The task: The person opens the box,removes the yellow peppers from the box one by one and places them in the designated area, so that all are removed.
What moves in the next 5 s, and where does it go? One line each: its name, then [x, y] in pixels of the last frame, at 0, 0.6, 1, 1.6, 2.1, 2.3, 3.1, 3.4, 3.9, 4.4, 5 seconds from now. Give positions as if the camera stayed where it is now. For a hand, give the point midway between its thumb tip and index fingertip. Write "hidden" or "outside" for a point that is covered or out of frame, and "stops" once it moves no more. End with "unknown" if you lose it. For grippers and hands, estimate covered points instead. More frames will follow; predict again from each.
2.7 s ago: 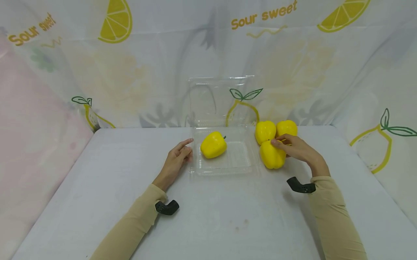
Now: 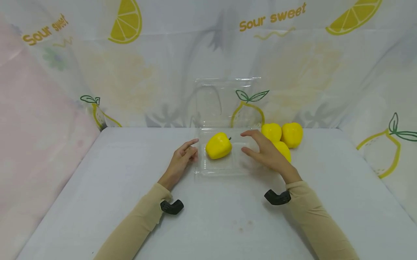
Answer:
yellow bell pepper: [218, 146] [218, 146] [218, 146] [218, 146] [218, 146] [218, 146] [221, 145] [223, 145] [227, 145] [231, 145] [238, 144]
right hand: [238, 143] [227, 144] [221, 143] [218, 143] [218, 144] [218, 144] [221, 142] [222, 140] [227, 139] [231, 139] [237, 138]

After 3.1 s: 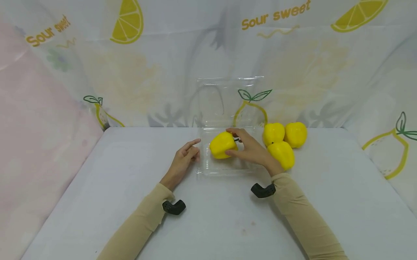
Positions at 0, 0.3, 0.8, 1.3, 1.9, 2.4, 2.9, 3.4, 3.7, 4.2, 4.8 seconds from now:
yellow bell pepper: [223, 145] [225, 145] [229, 145] [233, 145] [241, 144] [245, 144] [254, 142] [273, 138] [281, 136] [297, 137] [308, 140]
right hand: [223, 142] [224, 140] [229, 139] [233, 139] [239, 138] [244, 136] [256, 133] [277, 129] [286, 127] [299, 127] [309, 129]

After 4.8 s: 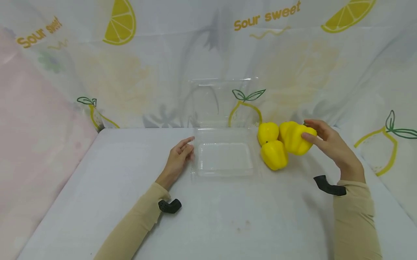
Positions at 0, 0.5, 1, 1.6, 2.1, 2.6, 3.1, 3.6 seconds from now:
yellow bell pepper: [300, 139] [304, 143] [304, 150] [303, 154] [301, 156] stops
right hand: [302, 128] [305, 132] [303, 139] [303, 144] [301, 147] [298, 146] [298, 145] unknown

